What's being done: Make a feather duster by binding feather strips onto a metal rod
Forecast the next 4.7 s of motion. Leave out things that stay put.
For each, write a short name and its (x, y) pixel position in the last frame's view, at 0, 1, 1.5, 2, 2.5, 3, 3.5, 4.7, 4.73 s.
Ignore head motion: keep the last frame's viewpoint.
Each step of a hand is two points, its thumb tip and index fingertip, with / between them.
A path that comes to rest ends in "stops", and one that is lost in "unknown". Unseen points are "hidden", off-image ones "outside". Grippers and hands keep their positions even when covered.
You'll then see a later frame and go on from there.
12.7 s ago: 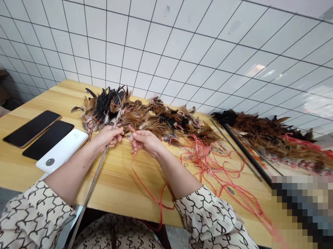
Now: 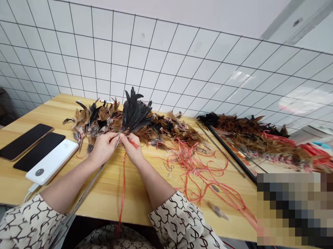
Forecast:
thin metal rod: (91, 185) hidden hidden (50, 186) (102, 144) (90, 152) (87, 148) stops
red plastic string: (123, 190) (147, 235) (164, 245) (149, 196) (144, 180) (141, 184) (141, 184) (145, 185) (145, 185)
black feather bundle: (135, 113) (152, 134) hidden (260, 47) (174, 103) (155, 118) (154, 118) (161, 112) (161, 112)
left hand: (119, 136)/(123, 139) (119, 191)/(126, 197) (160, 147)/(149, 171) (165, 102)/(157, 120) (147, 119)/(148, 122) (136, 129)/(138, 132) (135, 128)/(136, 133) (140, 124)/(137, 130) (140, 124)/(137, 130)
right hand: (119, 133)/(120, 140) (125, 191)/(124, 200) (155, 141)/(147, 144) (171, 97)/(159, 108) (149, 116)/(152, 127) (137, 126)/(141, 134) (138, 123)/(140, 133) (144, 125)/(146, 129) (143, 125)/(145, 129)

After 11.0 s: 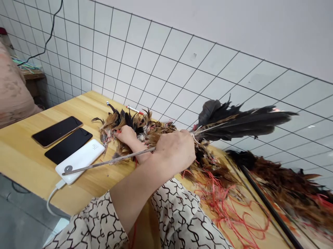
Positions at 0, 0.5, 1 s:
thin metal rod: (127, 156) (128, 157) (111, 160)
red plastic string: (135, 232) (135, 156) (143, 197)
black feather bundle: (234, 121) (235, 123) (211, 111)
black and brown feather strip: (125, 120) (131, 111) (128, 126)
left hand: (184, 143)/(182, 141) (183, 145)/(183, 142) (172, 130)/(169, 133)
right hand: (116, 135)/(118, 136) (127, 127)/(127, 129) (170, 130)/(174, 136)

